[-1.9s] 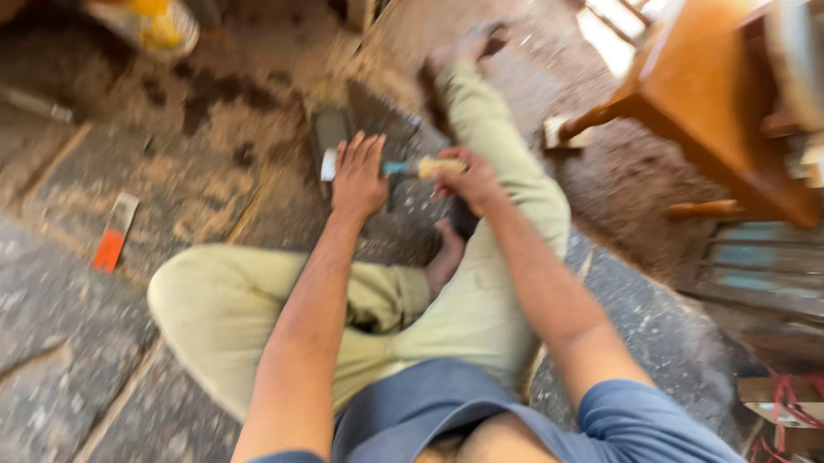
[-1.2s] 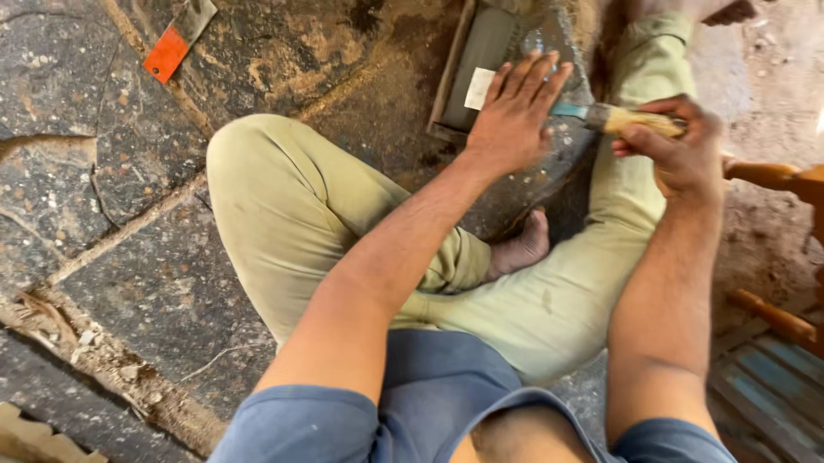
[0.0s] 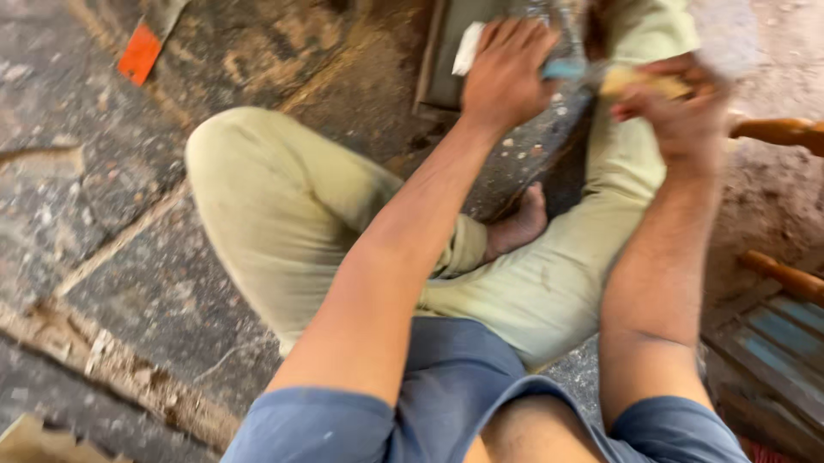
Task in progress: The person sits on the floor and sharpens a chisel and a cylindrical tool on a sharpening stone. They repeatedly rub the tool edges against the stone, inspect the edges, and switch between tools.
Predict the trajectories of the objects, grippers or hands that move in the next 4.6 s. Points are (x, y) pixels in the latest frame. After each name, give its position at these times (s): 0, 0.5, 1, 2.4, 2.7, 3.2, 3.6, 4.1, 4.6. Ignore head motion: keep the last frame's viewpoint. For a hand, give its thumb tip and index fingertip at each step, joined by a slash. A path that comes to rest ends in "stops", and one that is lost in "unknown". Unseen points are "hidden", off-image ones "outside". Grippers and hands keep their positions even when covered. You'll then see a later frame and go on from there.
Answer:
wide chisel with blue neck and wooden handle: (561, 69) (549, 73) (553, 55) (596, 14) (587, 43) (602, 27) (587, 61) (593, 38) (583, 33)
left hand: (553, 70)/(552, 25) (562, 39)/(538, 40) (558, 37)/(536, 34) (588, 23)/outside (582, 36)/outside unknown
right hand: (629, 80)/(640, 68) (621, 74)/(635, 61) (616, 67)/(635, 53) (659, 47)/(689, 26) (656, 64)/(684, 42) (647, 51)/(676, 33) (659, 86)/(686, 62) (659, 74)/(689, 60) (646, 66)/(675, 52)

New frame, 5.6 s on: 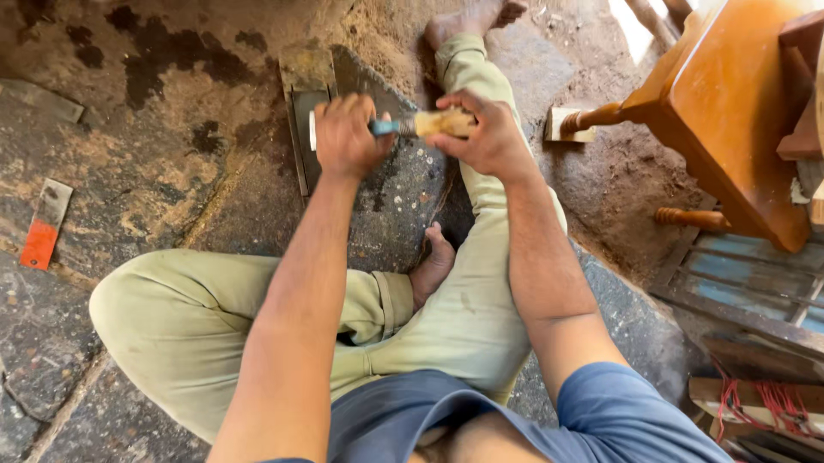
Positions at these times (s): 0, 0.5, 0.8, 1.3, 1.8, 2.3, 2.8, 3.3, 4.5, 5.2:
wide chisel with blue neck and wooden handle: (385, 127) (384, 152) (375, 101) (379, 115) (385, 138) (390, 151) (393, 131) (389, 124) (373, 141) (373, 139)
left hand: (387, 110)/(369, 118) (377, 135)/(364, 136) (376, 103)/(362, 101) (388, 120)/(367, 115) (387, 126)/(368, 127) (388, 125)/(371, 133) (394, 114)/(372, 123) (394, 123)/(373, 127) (365, 131)/(369, 117) (366, 137)/(368, 119)
right hand: (433, 142)/(440, 106) (429, 157)/(438, 121) (416, 116)/(437, 79) (425, 135)/(442, 95) (429, 148)/(441, 110) (433, 153)/(442, 113) (434, 137)/(450, 101) (433, 139)/(450, 104) (414, 168)/(428, 147) (420, 155)/(420, 149)

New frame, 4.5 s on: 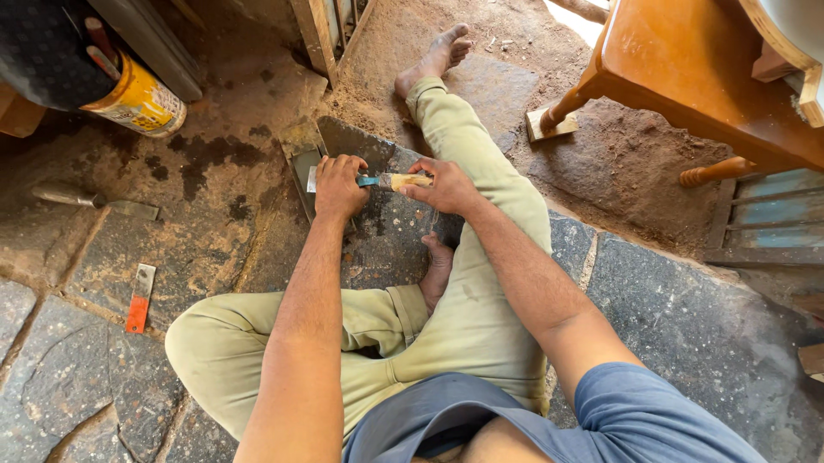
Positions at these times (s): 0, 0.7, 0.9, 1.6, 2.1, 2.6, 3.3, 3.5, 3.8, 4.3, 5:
wide chisel with blue neck and wooden handle: (368, 181) (367, 180) (366, 180) (372, 213) (391, 211) (376, 230) (375, 224) (369, 234) (360, 241) (369, 237) (375, 230)
left hand: (363, 177)/(363, 165) (364, 181)/(362, 166) (362, 179)/(362, 166) (359, 204)/(368, 193) (355, 228)/(325, 188) (324, 227)/(328, 213) (323, 224)/(323, 207) (351, 235)/(346, 211) (351, 229)/(356, 213) (358, 226)/(362, 208) (364, 225)/(361, 209)
right hand: (403, 192)/(413, 174) (404, 180)/(406, 177) (402, 182)/(403, 179) (400, 241)/(398, 230) (391, 233)/(384, 221) (387, 245)/(379, 221) (385, 235)/(375, 215) (380, 244)/(373, 225) (370, 254)/(366, 234) (374, 248)/(370, 232) (382, 242)/(375, 229)

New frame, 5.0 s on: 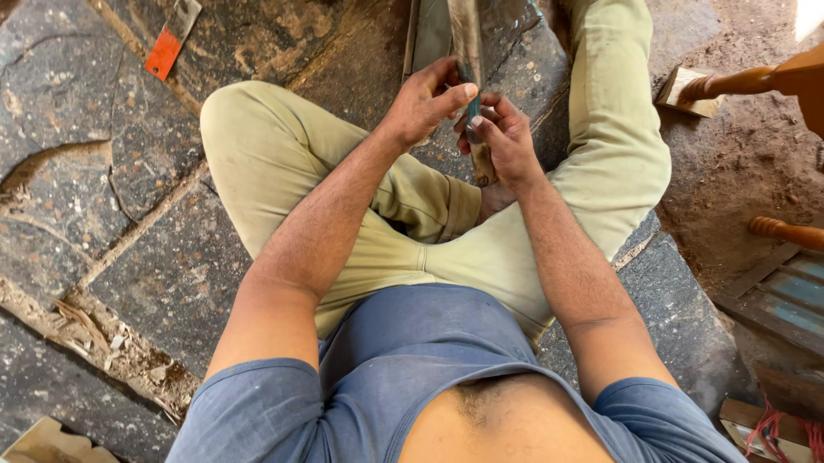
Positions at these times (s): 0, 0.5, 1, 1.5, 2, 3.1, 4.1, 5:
wide chisel with blue neck and wooden handle: (472, 103) (474, 94) (475, 98) (496, 34) outside (529, 26) outside (535, 31)
left hand: (471, 89)/(468, 69) (459, 92)/(458, 78) (463, 109)/(494, 73) (471, 49)/outside (484, 26)/outside (501, 18)/outside (527, 15)/outside (513, 30)/outside
right hand: (474, 120)/(472, 101) (460, 129)/(470, 103) (476, 129)/(486, 105) (573, 64)/(564, 26) (573, 19)/outside (594, 21)/(599, 3) (611, 7)/outside (598, 24)/(605, 10)

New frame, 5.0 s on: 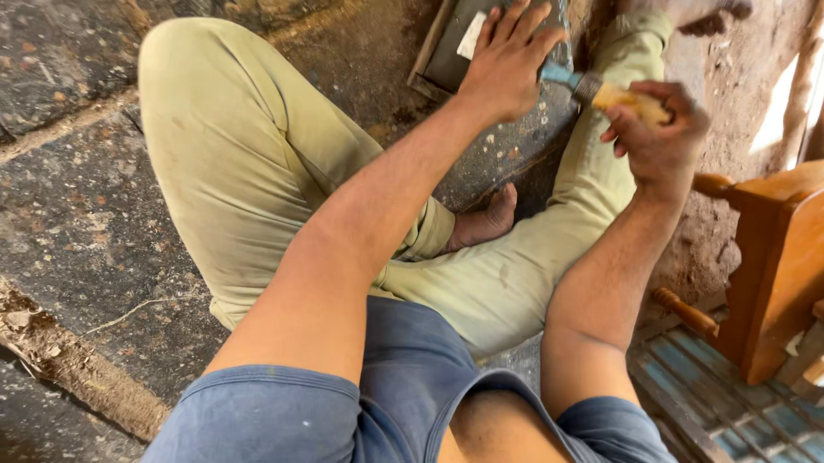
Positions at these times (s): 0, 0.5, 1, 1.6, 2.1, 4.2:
wide chisel with blue neck and wooden handle: (558, 73) (562, 43) (605, 45) (532, 77) (537, 64) (574, 57)
left hand: (535, 61)/(566, 14) (533, 60)/(531, 46) (540, 51)/(547, 38) (501, 59)/(557, 9) (503, 57)/(553, 12) (526, 59)/(567, 22)
right hand: (618, 96)/(630, 84) (617, 85)/(628, 69) (632, 70)/(646, 67) (589, 97)/(602, 85) (590, 89)/(604, 79) (597, 99)/(616, 67)

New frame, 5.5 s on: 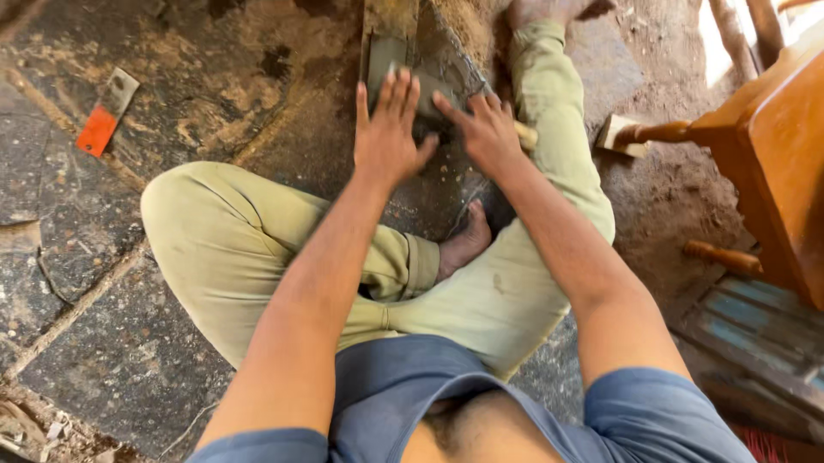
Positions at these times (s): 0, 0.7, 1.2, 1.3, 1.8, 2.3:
wide chisel with blue neck and wooden handle: (451, 113) (455, 112) (453, 102) (459, 72) (460, 89) (456, 125)
left hand: (433, 129)/(412, 68) (432, 121)/(408, 64) (436, 116)/(412, 58) (436, 110)/(410, 48) (441, 113)/(416, 55) (437, 134)/(411, 74)
right hand: (468, 118)/(435, 90) (464, 111)/(429, 86) (470, 103)/(434, 77) (471, 98)/(438, 69) (478, 98)/(442, 75) (464, 109)/(431, 89)

